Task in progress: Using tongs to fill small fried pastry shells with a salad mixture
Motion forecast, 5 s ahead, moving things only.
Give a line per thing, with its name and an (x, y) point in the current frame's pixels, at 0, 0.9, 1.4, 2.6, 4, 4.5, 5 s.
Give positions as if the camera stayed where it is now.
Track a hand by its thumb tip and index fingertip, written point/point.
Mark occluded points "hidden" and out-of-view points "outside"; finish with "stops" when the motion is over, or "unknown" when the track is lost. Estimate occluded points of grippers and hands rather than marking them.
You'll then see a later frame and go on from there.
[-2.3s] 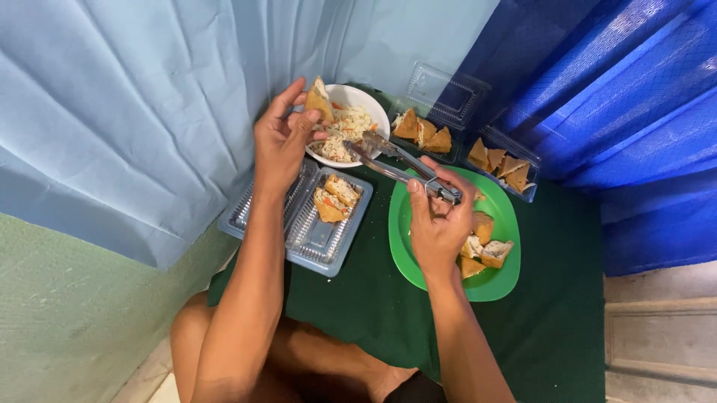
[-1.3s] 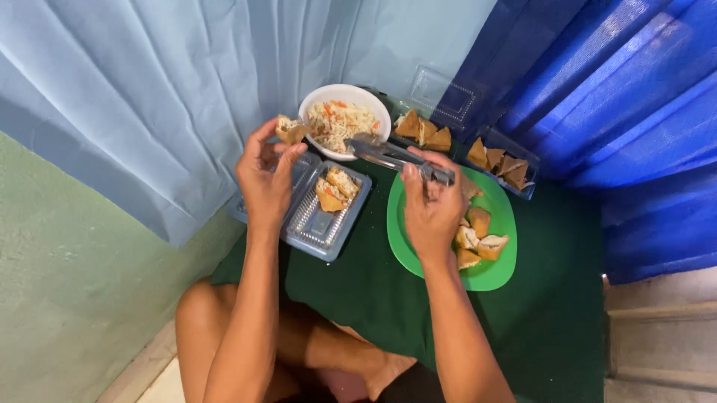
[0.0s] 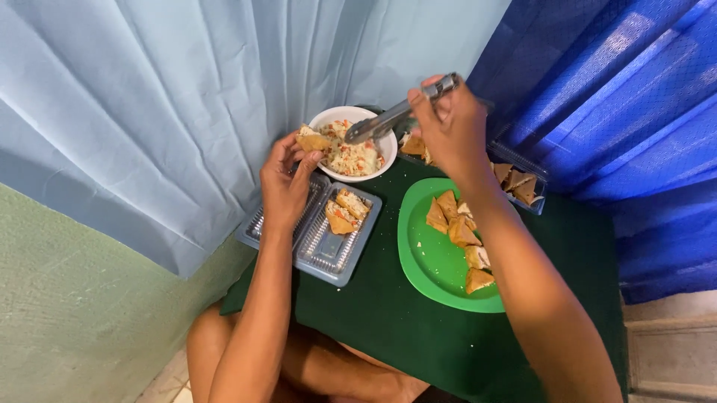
metal tongs: (401, 110) (387, 133) (382, 107) (367, 114) (365, 129) (390, 120) (355, 141)
right hand: (417, 97)/(422, 91) (408, 111)/(412, 117) (386, 97)/(396, 92) (375, 105)/(385, 98) (370, 120)/(378, 117) (398, 106)/(405, 111) (358, 143)/(364, 130)

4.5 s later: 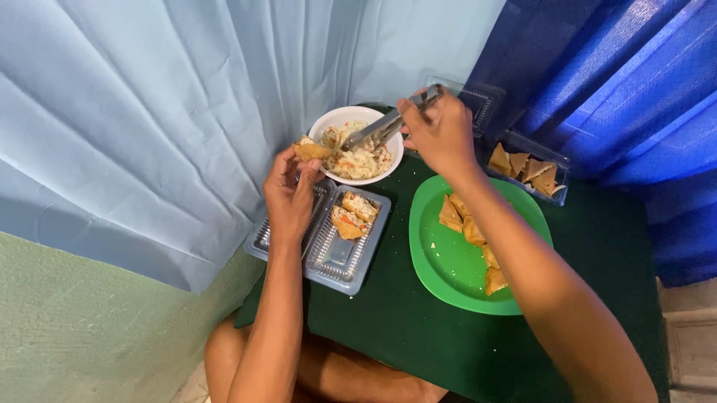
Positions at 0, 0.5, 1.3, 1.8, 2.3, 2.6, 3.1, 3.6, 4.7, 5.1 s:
metal tongs: (393, 119) (357, 145) (390, 126) (365, 124) (384, 136) (391, 124) (395, 138) (371, 159) (412, 160) (414, 164)
triangular fried pastry shell: (313, 150) (312, 151) (312, 151) (314, 151) (313, 151) (312, 153) (312, 152) (314, 130) (326, 142) (334, 146)
left hand: (318, 158)/(305, 142) (317, 159)/(305, 144) (318, 159)/(305, 141) (318, 160)/(307, 144) (320, 160)/(307, 143) (320, 161)/(306, 144) (318, 161)/(302, 142) (321, 144)/(304, 121) (334, 159)/(314, 148) (337, 165)/(322, 148)
right hand: (400, 103)/(408, 108) (360, 146)/(365, 132) (404, 111)/(406, 113) (371, 119)/(376, 112) (391, 127)/(395, 119) (390, 122)/(396, 112) (409, 134)/(421, 125) (375, 168)/(391, 149) (435, 166)/(451, 161) (432, 168)/(448, 163)

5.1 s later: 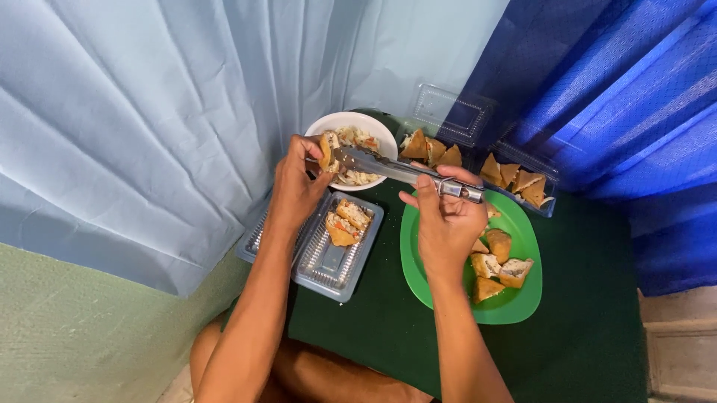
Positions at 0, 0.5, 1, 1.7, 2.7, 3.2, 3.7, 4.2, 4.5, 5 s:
metal tongs: (408, 174) (402, 179) (410, 176) (436, 169) (422, 140) (426, 161) (433, 164) (429, 166) (424, 160) (397, 164)
left hand: (331, 171)/(317, 154) (321, 158)/(322, 137) (331, 165)/(326, 158) (328, 156)/(323, 151) (328, 157)/(320, 150) (319, 151)/(315, 150) (317, 151)/(314, 151) stops
right hand: (426, 179)/(441, 174) (407, 189)/(425, 181) (417, 185)/(436, 177) (445, 172)/(465, 168) (429, 141)/(443, 133) (435, 160)/(448, 154) (443, 165)/(453, 160) (436, 164)/(447, 159) (448, 167)/(456, 161) (422, 168)/(437, 162)

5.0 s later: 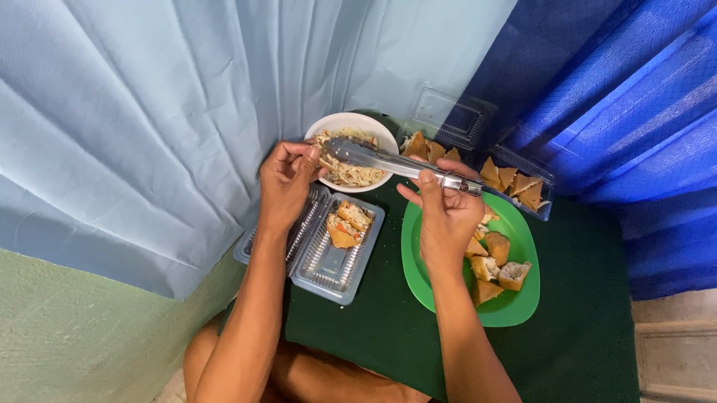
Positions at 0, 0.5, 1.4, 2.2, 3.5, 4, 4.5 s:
metal tongs: (402, 166) (422, 168) (398, 170) (423, 169) (410, 168) (420, 171) (413, 163)
right hand: (427, 170)/(443, 164) (430, 169)/(447, 166) (419, 176)/(435, 168) (431, 168)/(445, 165) (431, 175)/(448, 170) (428, 171)/(445, 166) (413, 166)/(431, 159)

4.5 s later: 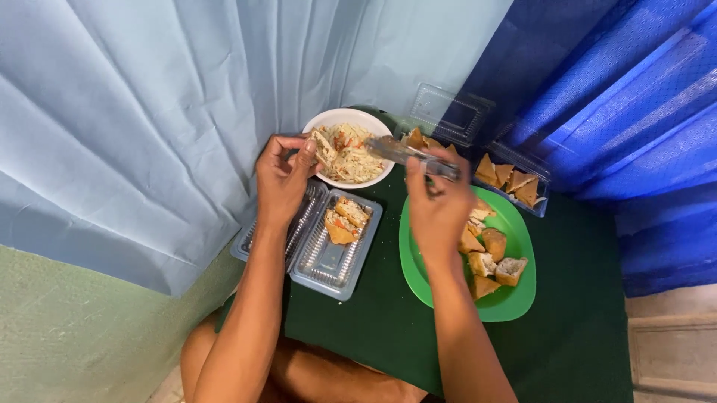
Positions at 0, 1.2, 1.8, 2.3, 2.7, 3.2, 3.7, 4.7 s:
metal tongs: (412, 158) (419, 164) (412, 160) (424, 156) (394, 162) (426, 159) (429, 157) (407, 166)
left hand: (312, 141)/(306, 144) (316, 145)/(308, 146) (316, 145)/(308, 147) (314, 143)/(310, 147) (313, 141)/(311, 149) (315, 140)/(310, 148) (313, 142)/(308, 151) (334, 165)/(313, 133)
right hand: (412, 161)/(430, 154) (431, 163)/(444, 160) (418, 158)/(435, 151) (443, 162)/(455, 154) (414, 171)/(430, 160) (436, 160)/(454, 156) (440, 159)/(451, 157) (424, 172)/(442, 161)

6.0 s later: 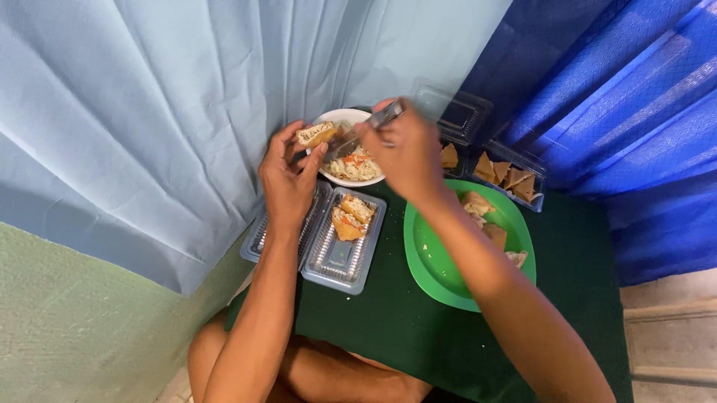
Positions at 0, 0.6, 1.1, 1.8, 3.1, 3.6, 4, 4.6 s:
metal tongs: (365, 130) (409, 121) (398, 129) (411, 142) (428, 122) (430, 122) (429, 128) (435, 124)
triangular fried pastry shell: (316, 134) (318, 136) (321, 136) (318, 137) (338, 155) (342, 155) (342, 154) (336, 148)
left hand: (324, 146)/(300, 123) (326, 147)/(302, 124) (326, 147)/(303, 124) (324, 147)/(301, 122) (342, 164)/(321, 126) (343, 166)/(325, 128) (343, 169)/(327, 132) (339, 161)/(321, 130)
right hand: (355, 127)/(372, 116) (405, 116)/(424, 109) (400, 127)/(416, 115) (419, 135)/(430, 123) (452, 113)/(458, 99) (451, 117)/(460, 101) (439, 127)/(450, 108) (456, 117)/(466, 103)

